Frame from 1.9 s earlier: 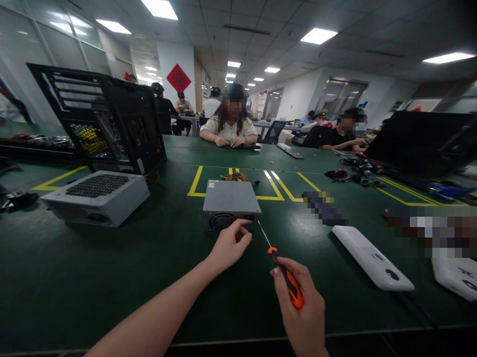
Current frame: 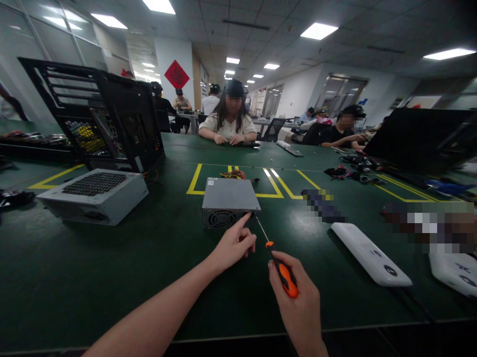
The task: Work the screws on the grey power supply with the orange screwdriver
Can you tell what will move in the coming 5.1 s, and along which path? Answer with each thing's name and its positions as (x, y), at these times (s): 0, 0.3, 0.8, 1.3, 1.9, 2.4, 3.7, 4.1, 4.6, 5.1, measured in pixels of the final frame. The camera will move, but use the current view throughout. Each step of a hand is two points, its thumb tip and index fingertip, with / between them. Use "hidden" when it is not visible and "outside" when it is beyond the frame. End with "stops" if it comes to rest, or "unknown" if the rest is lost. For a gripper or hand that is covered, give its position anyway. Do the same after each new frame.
left hand: (256, 236)/(252, 213) (248, 228)/(249, 223) (246, 231)/(250, 219) (247, 232)/(250, 216) (250, 233)/(253, 216) (256, 232)/(259, 223) (252, 239)/(255, 216) stops
right hand: (274, 268)/(273, 256) (279, 266)/(280, 257) (274, 268)/(273, 261) (273, 266)/(271, 262) (275, 266)/(271, 261) (275, 266)/(271, 261) (279, 266)/(277, 258) (282, 260)/(279, 249) (283, 262)/(283, 250) (287, 260)/(285, 245)

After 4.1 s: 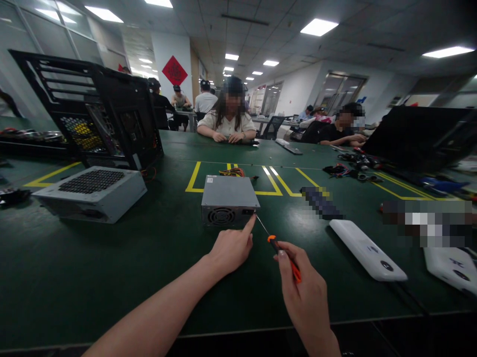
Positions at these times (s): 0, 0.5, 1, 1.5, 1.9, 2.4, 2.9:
right hand: (281, 257)/(278, 246) (283, 258)/(283, 246) (286, 256)/(285, 242) (286, 253)/(287, 238) (283, 253)/(282, 236) (280, 256)/(277, 241) (277, 258)/(274, 242)

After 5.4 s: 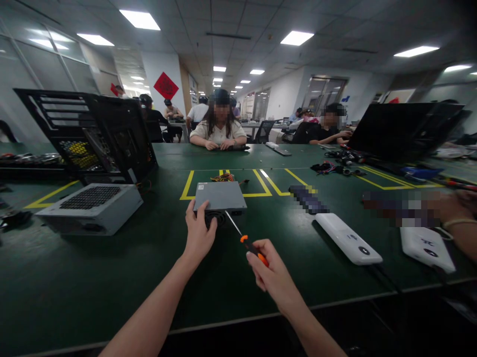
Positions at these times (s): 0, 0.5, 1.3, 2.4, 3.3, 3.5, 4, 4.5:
orange and black screwdriver: (250, 247) (245, 253) (235, 254) (236, 254) stops
left hand: (213, 219)/(209, 203) (213, 219)/(209, 204) (217, 220)/(219, 213) (229, 221)/(235, 219) stops
right hand: (251, 252)/(251, 251) (246, 250)/(243, 254) (237, 246)/(230, 249) (237, 246)/(231, 248) (238, 246)/(232, 248) (238, 244)/(233, 247) (239, 246)/(236, 248) (240, 247)/(233, 250)

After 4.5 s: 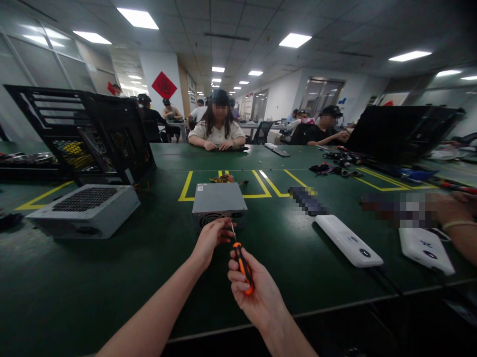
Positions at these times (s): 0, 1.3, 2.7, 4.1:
orange and black screwdriver: (241, 259) (255, 256) (273, 259) (339, 249)
left hand: (226, 223)/(232, 220) (227, 222)/(232, 220) (242, 220)/(247, 218) (300, 232)/(306, 238)
right hand: (242, 251)/(234, 253) (255, 249)/(253, 252) (271, 249)/(267, 253) (340, 243)/(334, 244)

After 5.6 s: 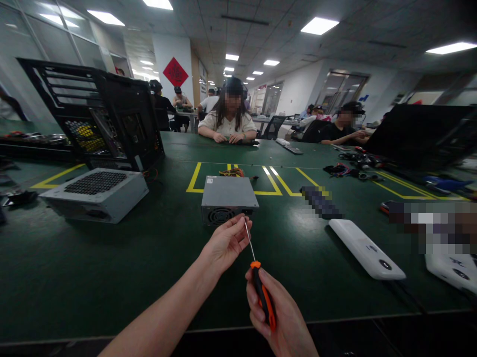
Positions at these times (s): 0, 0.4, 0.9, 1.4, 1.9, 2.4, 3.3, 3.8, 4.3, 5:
orange and black screwdriver: (258, 280) (259, 279) (269, 262) (266, 257) stops
left hand: (243, 220)/(243, 215) (245, 222)/(245, 217) (246, 226)/(250, 225) (248, 226)/(253, 224) (250, 223)/(256, 220) (250, 223)/(256, 220) (248, 225)/(251, 221) (248, 223)/(252, 219) (249, 222)/(255, 216) (247, 220)/(255, 216)
right hand: (260, 268)/(248, 276) (261, 268)/(250, 276) (268, 252)/(262, 256) (265, 249)/(259, 252) (264, 248)/(255, 247) (266, 248)/(260, 249) (263, 249)/(260, 250) (262, 248)/(256, 248) (264, 248)/(259, 247) (265, 248)/(261, 247)

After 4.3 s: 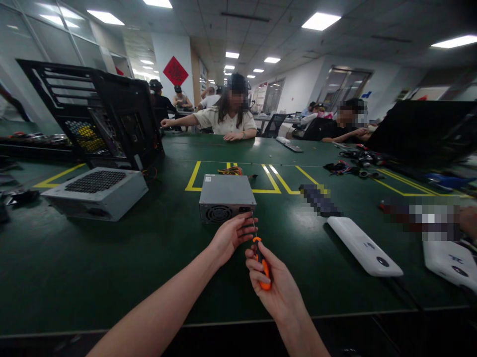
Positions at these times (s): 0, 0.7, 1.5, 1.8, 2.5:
orange and black screwdriver: (259, 253) (261, 253) (263, 252) (264, 252) (283, 244)
right hand: (260, 245)/(255, 244) (262, 245)/(257, 244) (263, 246)/(258, 244) (265, 245)/(259, 244) (281, 234)/(277, 237)

